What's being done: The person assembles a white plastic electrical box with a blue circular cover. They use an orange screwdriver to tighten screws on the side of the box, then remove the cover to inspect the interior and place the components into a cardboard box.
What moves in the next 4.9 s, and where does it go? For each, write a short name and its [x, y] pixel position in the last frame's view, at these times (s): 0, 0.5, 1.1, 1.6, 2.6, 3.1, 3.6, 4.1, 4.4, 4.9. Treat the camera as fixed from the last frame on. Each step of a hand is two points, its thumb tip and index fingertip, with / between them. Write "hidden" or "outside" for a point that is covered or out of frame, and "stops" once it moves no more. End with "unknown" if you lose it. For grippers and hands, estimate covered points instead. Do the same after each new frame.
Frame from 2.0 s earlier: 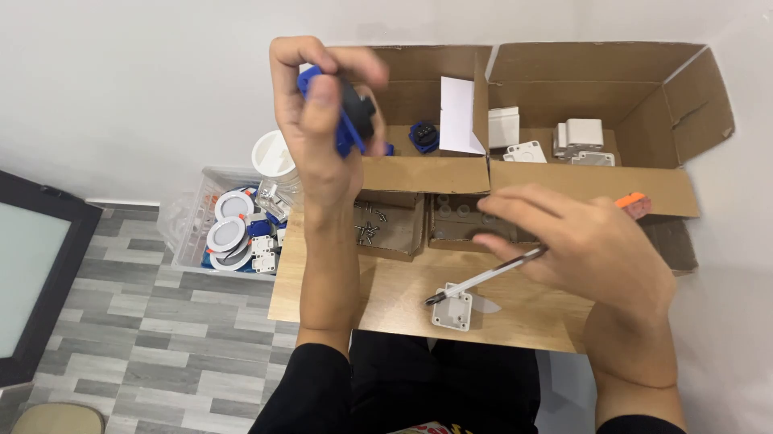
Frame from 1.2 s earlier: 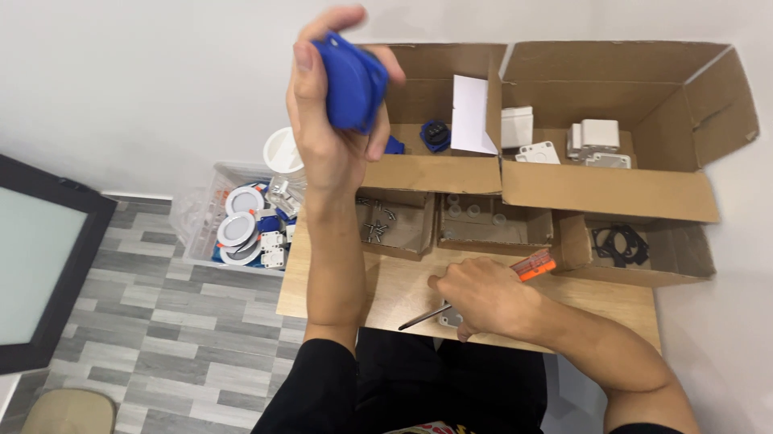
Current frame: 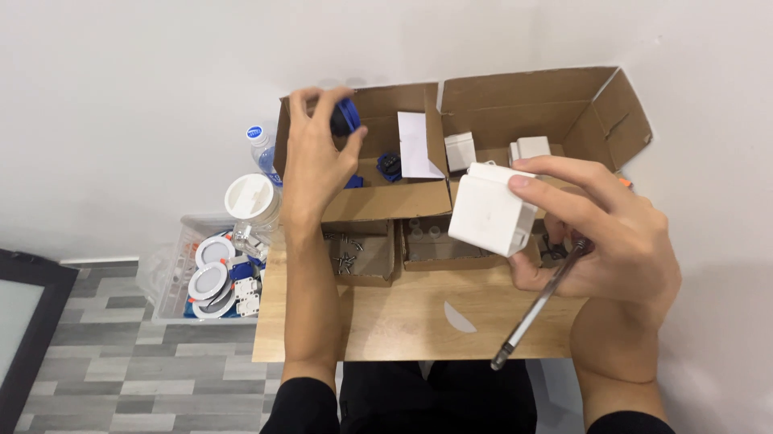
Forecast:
blue circular socket cover: [342, 117] [347, 138] [355, 175] stops
empty white electrical box: [493, 210] [505, 204] [480, 215] [484, 221] [482, 223] [457, 231] [480, 238] stops
orange-handled screwdriver: [568, 265] [569, 270] [560, 286] [561, 273] [563, 271] [558, 271] [556, 276] stops
left hand: [360, 131]/[352, 94] [438, 209]/[444, 124] [485, 264]/[460, 165] [486, 257]/[442, 181] [482, 251]/[451, 195] [470, 273]/[441, 197] [477, 263]/[453, 211] [479, 267]/[453, 208] [474, 266]/[453, 209] [477, 272]/[452, 208]
right hand: [525, 228]/[517, 189] [503, 248]/[565, 195] [486, 260]/[553, 225] [513, 242]/[557, 205] [513, 232]/[571, 207] [509, 240]/[544, 210] [539, 227]/[539, 212] [523, 247]/[535, 211] [522, 239]/[537, 208] [524, 218]/[537, 208]

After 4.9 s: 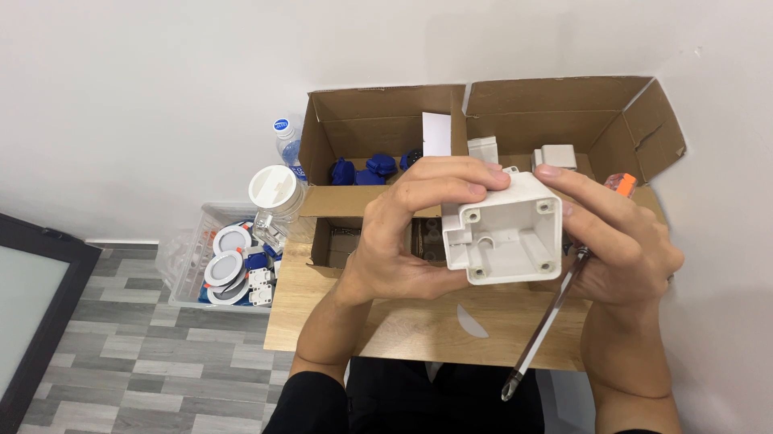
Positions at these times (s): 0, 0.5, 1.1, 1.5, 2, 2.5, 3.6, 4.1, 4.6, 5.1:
empty white electrical box: [502, 229] [503, 230] [504, 230] [505, 230] [505, 229] [504, 230] [525, 166] stops
orange-handled screwdriver: [572, 275] [571, 275] [572, 276] [571, 275] [571, 274] [569, 275] [584, 152] [574, 177] [524, 310] [542, 317]
left hand: [499, 264]/[478, 197] [500, 264]/[478, 196] [502, 263]/[477, 196] [503, 263]/[479, 195] [502, 261]/[479, 196] [504, 269]/[484, 185] [510, 222]/[483, 171] [354, 231]/[304, 187] [231, 222]/[214, 216] [299, 280]/[271, 271]
right hand: [548, 216]/[563, 206] [549, 214]/[562, 207] [547, 217]/[562, 207] [550, 216]/[563, 210] [548, 209]/[563, 207] [520, 265]/[563, 200] [541, 148]/[562, 113] [570, 177]/[559, 165] [525, 323]/[499, 304] [536, 306]/[518, 308]

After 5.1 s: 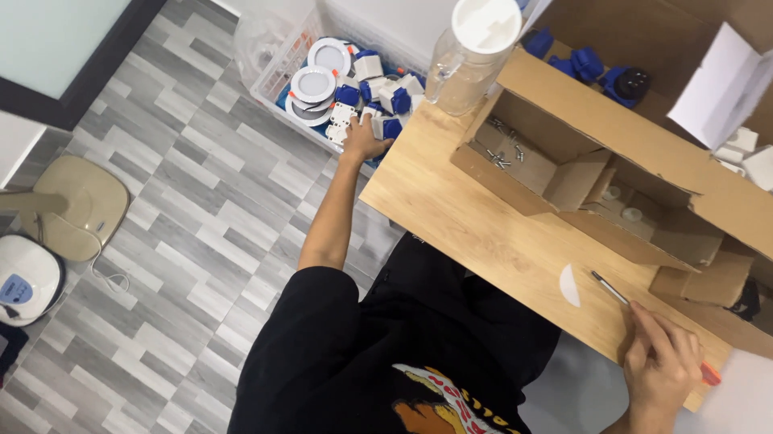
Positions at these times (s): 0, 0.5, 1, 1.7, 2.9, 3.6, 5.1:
white electrical box with blue cover: hidden hidden hidden [395, 153] [551, 281] [552, 280] [556, 286]
left hand: [394, 141]/[369, 115] [391, 140]/[380, 130] [371, 134]/[367, 131] [398, 166]/[386, 137] [549, 286]/[560, 272] [545, 287]/[562, 273] [554, 291]/[569, 273]
right hand: [653, 312]/[636, 305] [654, 301]/[649, 301] [639, 310]/[634, 305] [609, 326]/[613, 324] [541, 296]/[578, 275] [537, 291]/[577, 271] [546, 299]/[582, 282]

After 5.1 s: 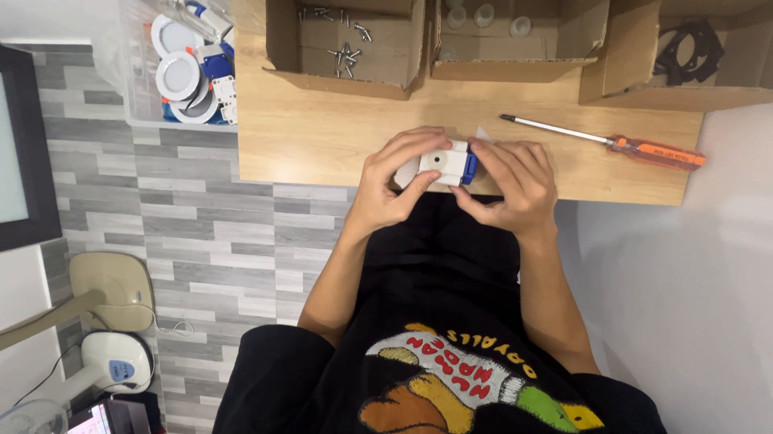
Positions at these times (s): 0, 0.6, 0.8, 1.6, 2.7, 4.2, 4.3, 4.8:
orange-handled screwdriver: [603, 140] [603, 140] [603, 140] [603, 140] [603, 140] [597, 194] [599, 200] [560, 219]
small white threaded cap: [436, 159] [436, 158] [435, 159] [442, 159] [509, 23] hidden hidden hidden
left hand: [444, 170]/[446, 144] [441, 171]/[433, 156] [442, 171]/[433, 149] [472, 169]/[461, 139] [462, 49]/[492, 43] [466, 184]/[467, 151] stops
right hand: [453, 179]/[471, 143] [452, 177]/[470, 139] [451, 179]/[470, 142] [455, 179]/[475, 148] [455, 177]/[479, 151] [638, 235]/[641, 217] [644, 240]/[646, 224] [612, 240]/[615, 230]

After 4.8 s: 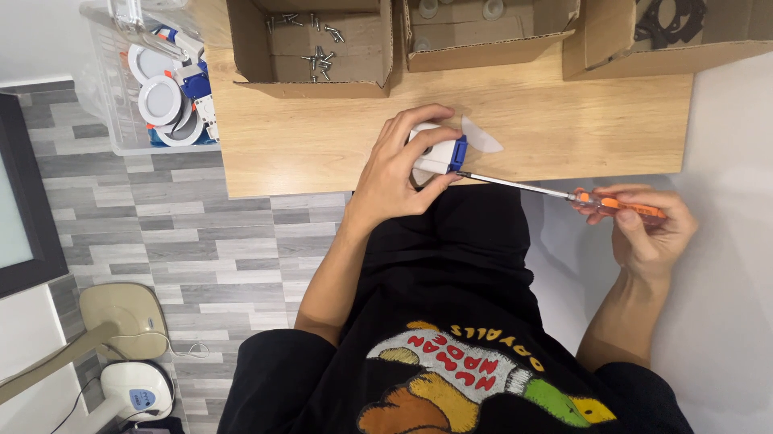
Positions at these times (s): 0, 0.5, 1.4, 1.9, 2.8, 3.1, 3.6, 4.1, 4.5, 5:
right hand: [621, 211]/[622, 200] [615, 206]/[610, 197] [611, 193]/[593, 199] [593, 219]/[614, 201] [604, 187]/[592, 193] [592, 209]/[612, 197] [602, 200]/[598, 198] [610, 189]/[588, 198] [592, 214]/[615, 201] [602, 200]/[612, 193]

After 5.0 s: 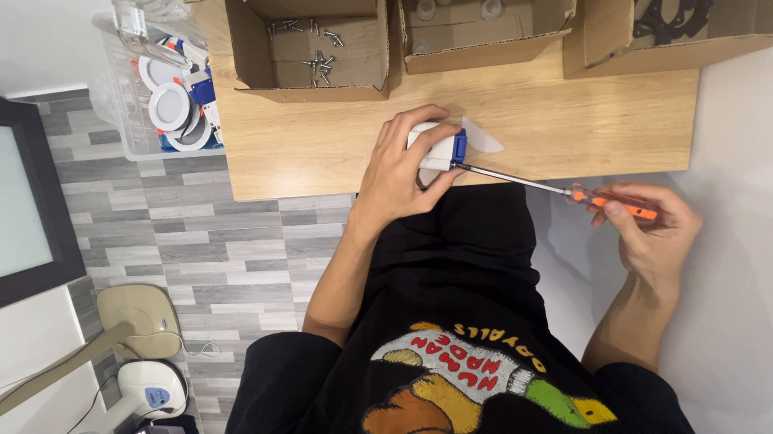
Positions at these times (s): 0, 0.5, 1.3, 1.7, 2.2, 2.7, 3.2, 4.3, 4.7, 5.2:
orange-handled screwdriver: [560, 190] [559, 195] [564, 185] [571, 181] [579, 175] [576, 172] [582, 173] [600, 175] [598, 186] [568, 186]
white electrical box with blue cover: [437, 146] [438, 146] [438, 146] [439, 145] [440, 149] [441, 151] [443, 156] [437, 153] [436, 172] [435, 166]
left hand: [463, 166]/[455, 130] [463, 165]/[457, 129] [451, 169]/[455, 127] [451, 167]/[456, 126] [453, 171]/[458, 134] [454, 175]/[458, 133] [465, 170]/[463, 139] [460, 177]/[445, 123] [463, 197]/[443, 165] [447, 182]/[456, 157]
right hand: [608, 200]/[618, 192] [620, 187]/[604, 193] [627, 173]/[615, 184] [611, 198]/[637, 188] [627, 172]/[640, 161] [635, 166]/[633, 164] [633, 191]/[647, 185] [672, 199]/[681, 193] [678, 205]/[683, 199] [640, 198]/[649, 192]

